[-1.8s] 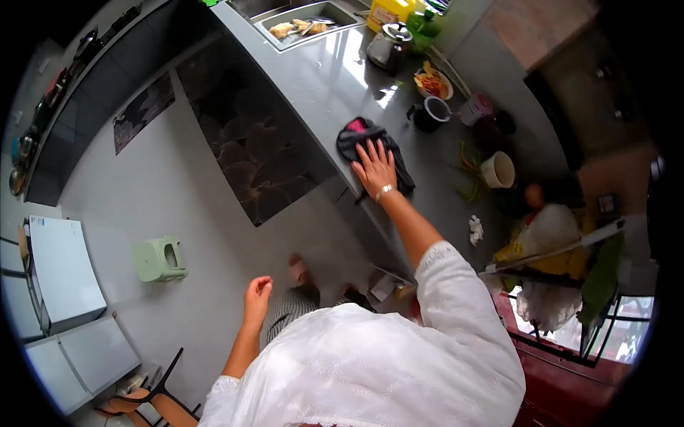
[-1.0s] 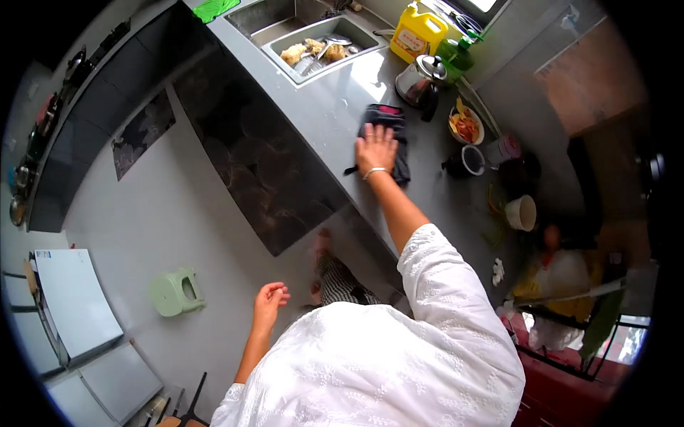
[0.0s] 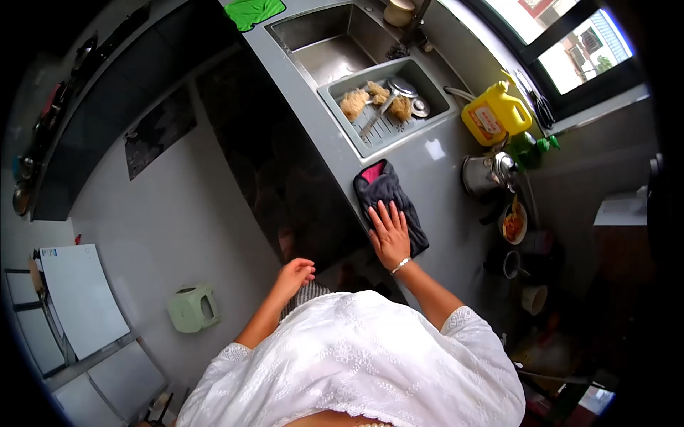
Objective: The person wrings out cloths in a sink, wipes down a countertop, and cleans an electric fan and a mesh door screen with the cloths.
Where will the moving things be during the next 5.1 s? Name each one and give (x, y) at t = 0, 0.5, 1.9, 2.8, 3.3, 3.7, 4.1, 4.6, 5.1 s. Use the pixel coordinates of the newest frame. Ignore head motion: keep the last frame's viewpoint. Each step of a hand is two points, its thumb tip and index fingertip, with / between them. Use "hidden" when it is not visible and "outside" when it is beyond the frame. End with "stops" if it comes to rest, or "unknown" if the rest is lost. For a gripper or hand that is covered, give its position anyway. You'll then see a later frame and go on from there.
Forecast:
dark grey and magenta cloth: (388, 205) (317, 126) (278, 45) outside (344, 2) (255, 18) (277, 59) (390, 237) (435, 191)
green cloth with black trim: (254, 12) (254, 12) (255, 1) outside outside outside outside stops
left hand: (307, 266)/(310, 263) (239, 224)/(244, 222) (268, 13)/(271, 4) outside outside (265, 0)/outside (282, 21)/(291, 14) (292, 145)/(314, 141) (318, 134)/(332, 133)
right hand: (372, 232)/(373, 209) (298, 143)/(299, 120) (259, 62)/(259, 50) (268, 7)/(269, 2) (330, 4)/(342, 1) (245, 30)/(246, 23) (263, 67)/(263, 65) (373, 220)/(389, 224) (424, 161)/(440, 163)

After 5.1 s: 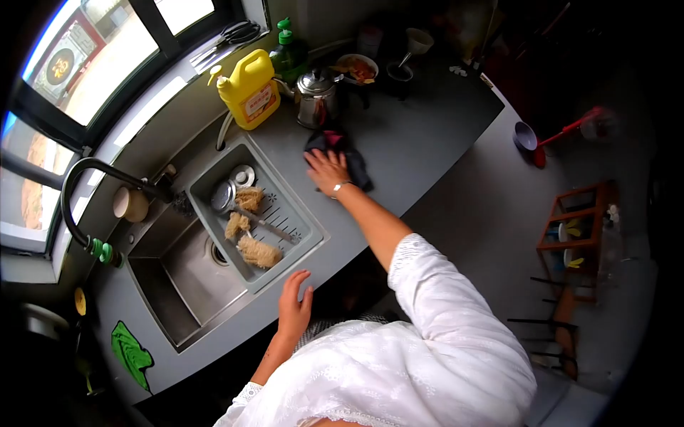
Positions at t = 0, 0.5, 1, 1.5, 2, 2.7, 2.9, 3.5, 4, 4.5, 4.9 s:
dark grey and magenta cloth: (338, 159) (377, 175) (425, 155) (464, 122) (447, 122) (505, 127) (519, 174) (549, 203) (564, 167) (589, 130) (601, 136)
left hand: (311, 289)/(309, 275) (332, 230)/(337, 220) (432, 183)/(432, 166) (453, 163)/(449, 146) (456, 121)/(450, 111) (488, 139)/(487, 142) (461, 171)/(460, 178) (513, 154)/(511, 158) (511, 130)/(510, 136) (585, 127)/(585, 133) (595, 127)/(595, 122)
right hand: (309, 172)/(308, 155) (375, 191)/(367, 179) (419, 187)/(413, 170) (463, 143)/(461, 131) (452, 138)/(442, 129) (510, 131)/(505, 127) (521, 160)/(517, 160) (553, 197)/(549, 197) (565, 163)/(564, 166) (595, 130)/(594, 129) (610, 148)/(609, 147)

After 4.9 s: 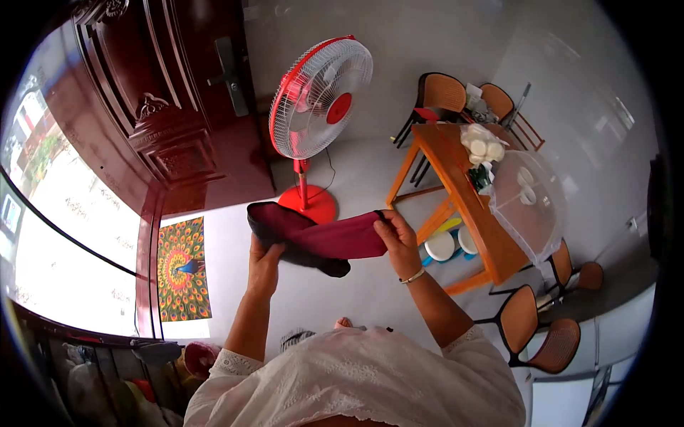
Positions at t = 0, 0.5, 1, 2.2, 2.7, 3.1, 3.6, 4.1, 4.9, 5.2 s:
dark grey and magenta cloth: (318, 238) (306, 98) (297, 78) (285, 100) (291, 83) (327, 52) (320, 57) (330, 61) (351, 56) (350, 58)
left hand: (282, 245)/(270, 218) (245, 110)/(231, 91) (304, 91)/(288, 61) (281, 113)/(264, 104) (291, 95)/(277, 80) (330, 66)/(314, 41) (326, 70)/(312, 47) (309, 51)/(305, 45) (355, 55)/(346, 34) (350, 48)/(342, 36)
right hand: (377, 222)/(373, 218) (378, 67)/(376, 63) (296, 64)/(297, 53) (291, 110)/(271, 91) (300, 82)/(288, 71) (337, 38)/(329, 31) (328, 67)/(318, 45) (344, 46)/(337, 34) (351, 45)/(351, 34) (343, 30)/(347, 34)

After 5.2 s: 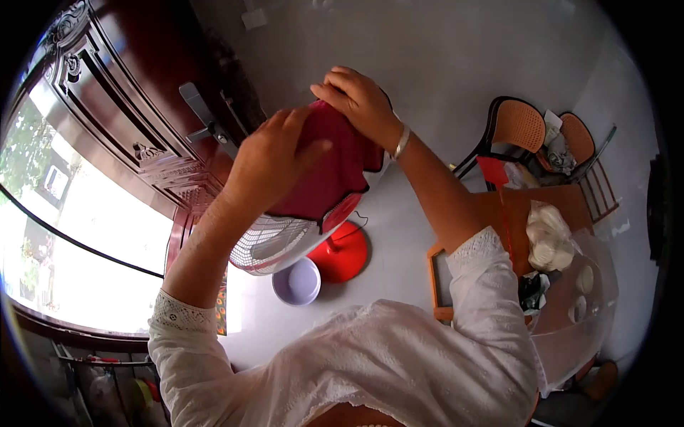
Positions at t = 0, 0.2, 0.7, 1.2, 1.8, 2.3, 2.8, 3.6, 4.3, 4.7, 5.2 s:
dark grey and magenta cloth: (326, 165) (331, 152) (349, 134) (370, 147) (376, 104) (382, 102) (386, 135) (302, 102) (279, 147) (256, 127) (282, 149)
left hand: (322, 145)/(309, 110) (315, 118)/(305, 107) (342, 88)/(328, 87) (376, 138)/(378, 96) (358, 72)/(361, 67) (377, 89)/(366, 83) (400, 119)/(386, 104) (303, 209)/(266, 142) (293, 202)/(265, 136) (303, 194)/(268, 133) (308, 191)/(271, 133)
right hand: (314, 92)/(331, 93) (320, 90)/(334, 93) (367, 87)/(363, 93) (380, 107)/(379, 96) (377, 89)/(369, 79) (380, 73)/(374, 73) (384, 110)/(375, 121) (322, 96)/(293, 124) (252, 155)/(249, 178) (232, 98)/(226, 117) (269, 149)/(275, 161)

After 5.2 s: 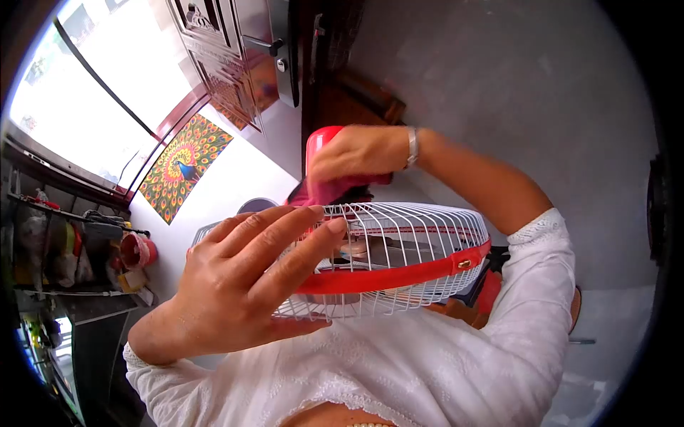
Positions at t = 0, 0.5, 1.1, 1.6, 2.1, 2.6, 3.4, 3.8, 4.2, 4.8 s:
dark grey and magenta cloth: (337, 187) (307, 199) (214, 240) (221, 150) (251, 189) (184, 205) (245, 252) (238, 292) (212, 325) (293, 272)
left hand: (323, 324)/(338, 225) (320, 317)/(336, 217) (259, 322)/(128, 107) (224, 133)/(229, 122) (234, 201)/(254, 188) (183, 245)/(204, 190) (244, 217)/(255, 215) (221, 292)/(239, 274) (190, 334)/(196, 298) (263, 366)/(243, 346)
right hand: (319, 179)/(316, 190) (384, 204)/(387, 200) (347, 263)/(209, 187) (308, 339)/(283, 237) (287, 314)/(263, 235) (280, 312)/(268, 222) (287, 285)/(274, 198) (277, 284)/(261, 214) (224, 356)/(250, 331) (293, 269)/(295, 262)

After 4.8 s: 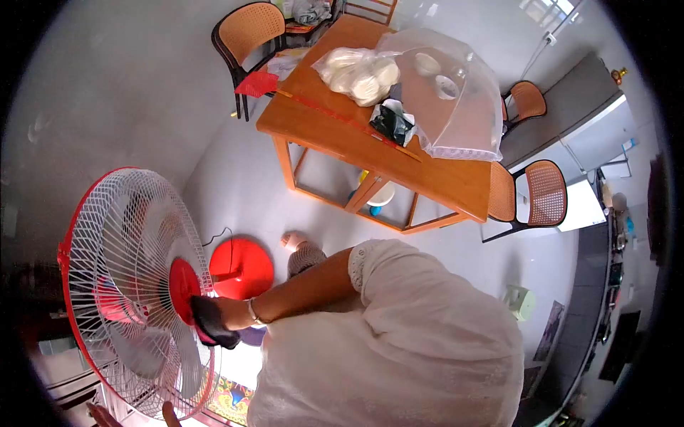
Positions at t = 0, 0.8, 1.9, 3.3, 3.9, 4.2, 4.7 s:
dark grey and magenta cloth: (214, 322) (122, 260) (88, 195) hidden (201, 236) (149, 187) (166, 390)
left hand: (167, 399)/(99, 408) (154, 376)/(92, 370) (136, 342)/(90, 365) (143, 365)/(97, 386) (132, 365)/(87, 370) (162, 402)/(96, 400) (154, 422)/(115, 406)
right hand: (208, 324)/(205, 322) (140, 272)/(125, 252) (69, 195)/(62, 210) (155, 201)/(150, 208) (194, 238)/(186, 240) (159, 213)/(157, 211) (142, 387)/(123, 372)

